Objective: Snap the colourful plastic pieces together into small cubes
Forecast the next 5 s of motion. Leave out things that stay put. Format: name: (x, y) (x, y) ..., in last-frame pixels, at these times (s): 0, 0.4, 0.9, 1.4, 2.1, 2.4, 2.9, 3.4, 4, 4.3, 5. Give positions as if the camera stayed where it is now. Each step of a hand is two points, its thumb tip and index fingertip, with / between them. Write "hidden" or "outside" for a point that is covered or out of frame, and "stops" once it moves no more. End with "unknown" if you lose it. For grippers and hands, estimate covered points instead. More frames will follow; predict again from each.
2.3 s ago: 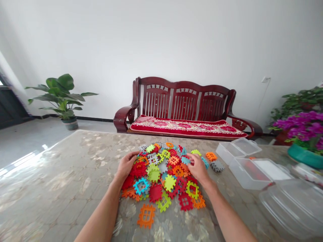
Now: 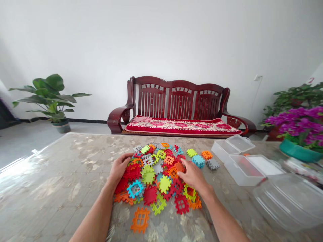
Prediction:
solid orange tile: (180, 167) (182, 159) (207, 152) (205, 154) (207, 154) (207, 154) (207, 154) (207, 154) hidden hidden hidden
orange window tile: (173, 172) (173, 172) (173, 172) (173, 172) (172, 173) (175, 166) (177, 163) (189, 151) (206, 153) stops
orange patterned tile: (169, 160) (169, 160) (169, 160) (169, 160) (169, 160) (169, 160) (169, 160) (169, 160) (169, 160) (169, 160) (174, 156)
right hand: (181, 172)/(181, 159) (185, 164)/(185, 154) (209, 153)/(212, 149) (208, 153)/(209, 149) (178, 175)/(168, 171) (181, 164)/(176, 165) (180, 169)/(177, 160) (188, 156)/(189, 147) (208, 154)/(210, 147) (195, 153)/(192, 148) (175, 160)/(175, 151)

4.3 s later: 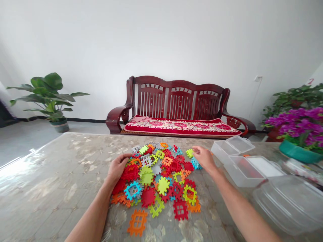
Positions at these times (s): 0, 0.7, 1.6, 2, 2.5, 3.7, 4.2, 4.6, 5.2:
orange patterned tile: (168, 161) (173, 157) (207, 153) (207, 154) (207, 154) (207, 154) (207, 154) (207, 154) hidden
orange window tile: (194, 206) (194, 206) (194, 206) (194, 206) (194, 206) (192, 202) (183, 169) (183, 168) (204, 149)
lime green frame tile: (190, 194) (190, 194) (190, 194) (190, 194) (190, 194) (190, 179) stops
left hand: (129, 159)/(132, 156) (129, 159)/(132, 156) (129, 159)/(132, 156) (129, 158)/(131, 156) (120, 156)/(121, 153) (123, 164)/(124, 161) stops
right hand: (194, 154)/(191, 148) (173, 160)/(173, 151) (204, 153)/(205, 149) (189, 175)/(180, 167) (185, 181)/(182, 174) (195, 210)/(185, 198) (188, 170)/(183, 161) (183, 172)/(182, 160) (201, 152)/(203, 147)

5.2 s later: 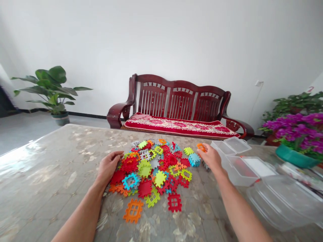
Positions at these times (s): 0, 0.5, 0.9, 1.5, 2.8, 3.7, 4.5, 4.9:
solid lime green tile: (160, 178) (160, 178) (160, 178) (160, 179) (166, 156) (171, 150) (188, 149) (187, 149)
right hand: (198, 150)/(201, 145) (203, 152)/(208, 147) (201, 150)/(202, 145) (163, 196)/(158, 171) (166, 160)/(163, 152) (171, 156)/(170, 147) (187, 149)/(193, 150) (184, 155)/(183, 155)

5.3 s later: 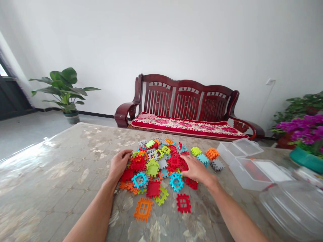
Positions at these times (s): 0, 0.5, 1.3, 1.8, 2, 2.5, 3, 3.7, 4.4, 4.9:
lime green frame tile: (195, 176) (195, 176) (195, 176) (195, 176) (195, 176) (195, 176) (195, 176) (194, 172) (180, 155) (180, 155)
lime green arch frame tile: (183, 172) (183, 172) (181, 170) (197, 145) (197, 147) stops
right hand: (184, 172)/(181, 157) (181, 158)/(181, 147) (185, 175)/(182, 167) (197, 149)/(198, 140) (198, 150)/(198, 140) (197, 152)/(197, 142) (200, 150)/(197, 145) (196, 177)/(189, 172) (182, 155)/(179, 147) (181, 161)/(176, 150)

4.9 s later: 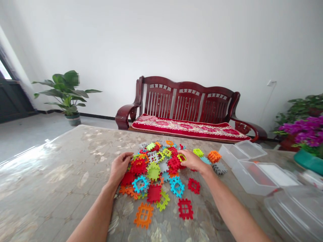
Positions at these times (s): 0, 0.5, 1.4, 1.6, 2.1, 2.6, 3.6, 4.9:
lime green frame tile: (181, 157) (183, 158) (197, 152) stops
red window tile: (194, 186) (194, 186) (194, 186) (194, 186) (194, 186) (194, 186) (202, 182) (215, 180)
solid red tile: (194, 167) (194, 167) (194, 167) (194, 167) (194, 167) (194, 167) (194, 167) (194, 174)
right hand: (183, 164)/(177, 152) (182, 163)/(178, 154) (197, 150)/(198, 145) (197, 149)/(198, 146) (195, 151)/(196, 148) (191, 154)/(189, 149) (206, 186)/(198, 180) (195, 180)/(193, 174)

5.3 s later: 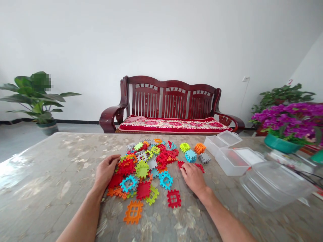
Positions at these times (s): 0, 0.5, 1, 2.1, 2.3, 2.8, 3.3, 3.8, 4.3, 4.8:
solid red tile: (182, 165) (184, 165) (182, 166) (199, 166) (199, 167) (198, 167) (198, 168) (201, 169) stops
red window tile: (174, 198) (174, 198) (174, 198) (174, 198) (174, 198) (174, 198) (174, 198) (174, 199) (178, 180) (181, 176)
right hand: (183, 168)/(182, 170) (191, 165)/(190, 169) (183, 170)/(181, 164) (203, 169)/(201, 158) (204, 169)/(200, 158) (200, 171)/(196, 166) (199, 170)/(194, 167) (173, 198)/(169, 174) (177, 181)/(173, 169) (180, 181)/(180, 172)

